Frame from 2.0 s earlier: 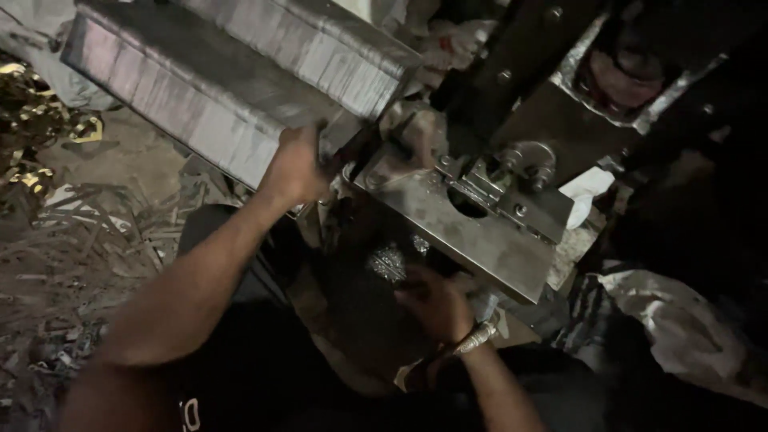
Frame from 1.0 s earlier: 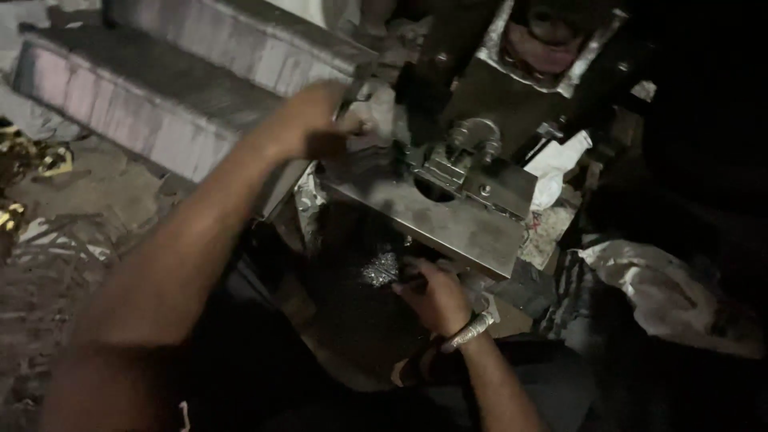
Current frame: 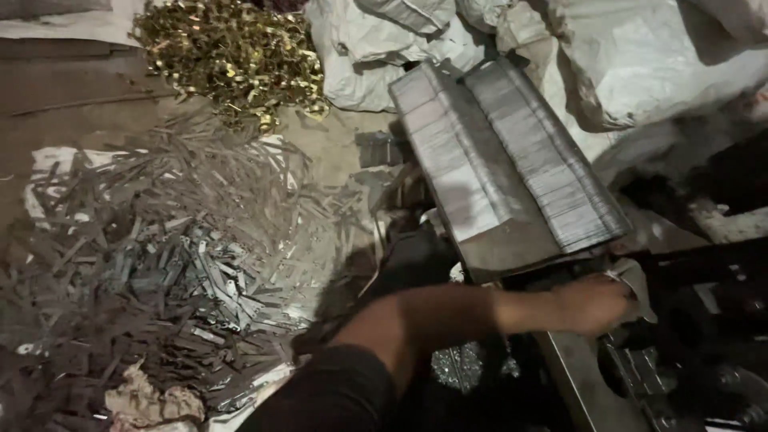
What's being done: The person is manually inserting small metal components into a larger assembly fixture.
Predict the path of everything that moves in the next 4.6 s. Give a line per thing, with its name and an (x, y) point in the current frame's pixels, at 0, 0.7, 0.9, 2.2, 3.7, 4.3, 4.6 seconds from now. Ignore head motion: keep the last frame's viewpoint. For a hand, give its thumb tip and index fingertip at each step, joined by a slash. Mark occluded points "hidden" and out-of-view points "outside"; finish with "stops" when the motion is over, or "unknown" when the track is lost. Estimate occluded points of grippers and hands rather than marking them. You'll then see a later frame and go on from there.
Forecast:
bunch of notched metal plates: (631, 288) (661, 253) stops
notched flat metal plate: hidden (583, 330) (594, 344) (590, 362) (626, 419) (663, 395) (657, 406)
left hand: (615, 321)/(622, 311) (561, 359)/(575, 343) (568, 372)/(584, 357) (605, 364)/(620, 344) (577, 376)/(594, 365) (565, 372)/(587, 362) (582, 373)/(603, 361)

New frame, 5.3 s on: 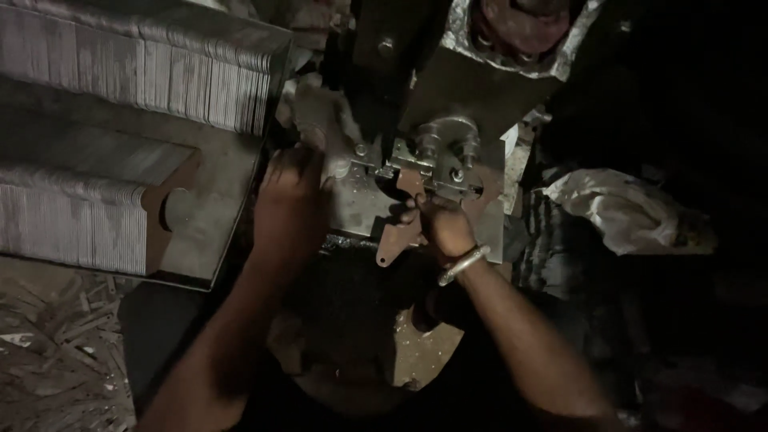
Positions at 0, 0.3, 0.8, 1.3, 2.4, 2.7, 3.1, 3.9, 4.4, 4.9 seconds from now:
notched flat metal plate: (404, 218) (404, 221) (440, 238) (481, 202) (488, 196) (488, 196) (488, 196) hidden hidden hidden
notched flat metal plate: hidden (334, 171) (418, 213) (416, 204) (411, 230) (404, 222) (405, 220) (481, 200) (488, 196) (488, 196)
notched flat metal plate: hidden hidden hidden hidden hidden hidden (364, 190) (416, 206) (419, 207) (411, 235)
left hand: (329, 184)/(321, 150) (345, 210)/(344, 184) (407, 260)/(411, 231) (412, 252)/(414, 224) (335, 188)/(325, 152) (328, 188)/(320, 152) (360, 235)/(361, 211) (412, 250)/(416, 223) (415, 253)/(418, 228) (351, 211)/(343, 188)
right hand: (422, 195)/(412, 205) (420, 197)/(410, 208) (466, 237)/(462, 224) (498, 187)/(506, 178) (424, 212)/(417, 226) (420, 196)/(412, 208) (422, 199)/(413, 209) (494, 187)/(501, 182) (454, 236)/(448, 207) (424, 220)/(414, 232)

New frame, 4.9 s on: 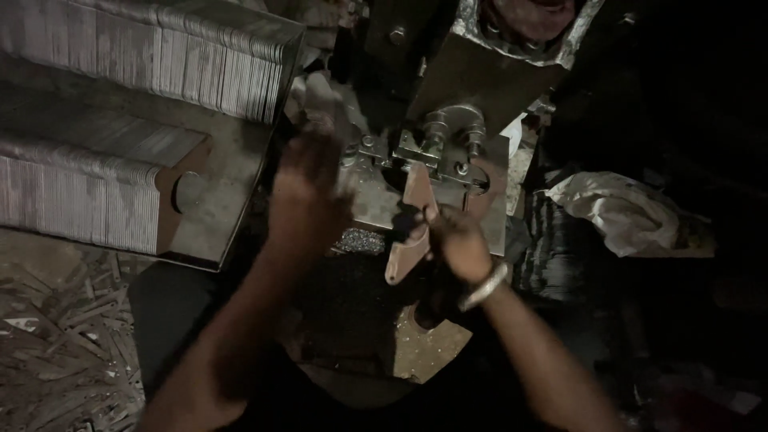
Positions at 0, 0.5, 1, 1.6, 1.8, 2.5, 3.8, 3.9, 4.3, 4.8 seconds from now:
notched flat metal plate: (415, 223) (407, 212) (420, 199) (487, 188) (483, 195) (496, 192) (496, 192) hidden hidden hidden
notched flat metal plate: hidden hidden (373, 186) (421, 194) (419, 191) (407, 226) (444, 232) (477, 217) (478, 200) (488, 190)
notched flat metal plate: hidden hidden hidden hidden hidden hidden (426, 203) (424, 199) (419, 194) (417, 188)
left hand: (357, 196)/(351, 173) (330, 168)/(329, 139) (405, 253)/(414, 227) (414, 241)/(417, 221) (411, 241)/(415, 215) (395, 244)/(394, 209) (407, 249)/(413, 223) (414, 246)/(418, 218) stops
right hand: (428, 209)/(417, 221) (424, 185)/(412, 199) (431, 203)/(426, 210) (500, 180)/(507, 176) (499, 181)/(508, 173) (426, 244)/(426, 233) (468, 227)/(462, 216) (496, 222)/(492, 218) (497, 177)/(504, 172) (436, 232)/(425, 198)

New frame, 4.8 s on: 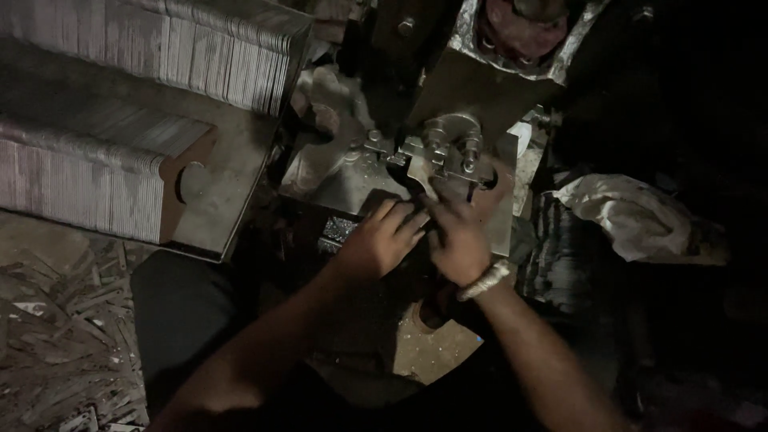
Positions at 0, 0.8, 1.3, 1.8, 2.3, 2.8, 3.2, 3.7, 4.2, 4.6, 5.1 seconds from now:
notched flat metal plate: (424, 180) (412, 209) (414, 203) (477, 216) (489, 189) (502, 187) (502, 187) (502, 187) (502, 187) hidden hidden
notched flat metal plate: hidden hidden hidden (422, 188) (426, 182) (424, 185) (414, 212) (412, 211) (438, 235) (492, 193) (501, 186)
left hand: (421, 237)/(423, 212) (337, 163)/(331, 133) (338, 165)/(342, 133) (415, 240)/(421, 213) (418, 235)/(422, 206) (419, 243)/(421, 219) (341, 166)/(333, 134) (334, 165)/(337, 133) (407, 242)/(416, 219) (419, 236)/(424, 209) (421, 235)/(424, 208)
right hand: (441, 226)/(432, 191) (431, 183)/(420, 194) (434, 189)/(423, 194) (499, 220)/(495, 218) (508, 179)/(522, 172) (429, 237)/(422, 203) (434, 194)/(422, 205) (430, 182)/(418, 194) (454, 214)/(451, 215) (512, 180)/(516, 180) (476, 204)/(472, 178)

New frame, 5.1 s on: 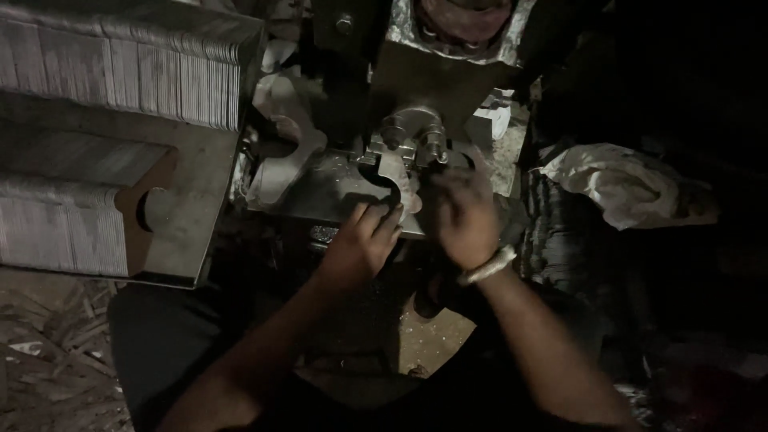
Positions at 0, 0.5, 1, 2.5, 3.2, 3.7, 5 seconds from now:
notched flat metal plate: (400, 186) (377, 218) (390, 208) (475, 180) (473, 179) (473, 179) hidden
notched flat metal plate: hidden hidden hidden (398, 188) (390, 237) (390, 208) (471, 174)
left hand: (397, 236)/(397, 209) (358, 233)/(354, 192) (297, 182)/(289, 146) (400, 237)/(399, 210) (329, 205)/(319, 169) (299, 179)/(289, 152) (395, 238)/(394, 210)
right hand: (449, 199)/(441, 173) (399, 241)/(396, 233) (404, 182)/(394, 197) (485, 169)/(492, 159) (403, 224)/(397, 235) (406, 183)/(395, 193) (488, 165)/(493, 155)

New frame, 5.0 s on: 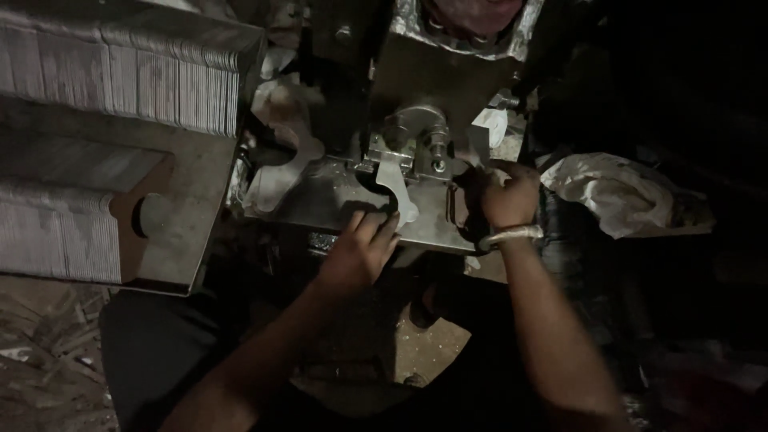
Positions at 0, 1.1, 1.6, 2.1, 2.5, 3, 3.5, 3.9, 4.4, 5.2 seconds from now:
notched flat metal plate: (397, 194) (389, 215) (386, 217) (450, 222) (468, 185) (472, 187) (472, 187) (472, 187) (472, 187) hidden
notched flat metal plate: hidden hidden hidden (395, 200) (395, 191) (393, 191) (392, 233) (387, 219) (382, 205) (470, 179)
notched flat metal plate: hidden hidden hidden hidden hidden hidden hidden hidden (329, 192) (396, 192)
left hand: (396, 242)/(396, 214) (300, 185)/(285, 155) (303, 194)/(305, 159) (391, 251)/(392, 224) (391, 243)/(394, 220) (395, 245)/(394, 220) (313, 194)/(303, 168) (299, 183)/(286, 152) (345, 235)/(349, 208) (396, 242)/(396, 219)
right hand: (490, 171)/(495, 161) (405, 188)/(398, 201) (404, 188)/(392, 200) (477, 224)/(474, 216) (493, 172)/(494, 164) (412, 236)/(398, 203) (403, 224)/(399, 229) (402, 185)/(393, 200) (412, 197)/(408, 207) (487, 173)/(496, 159)

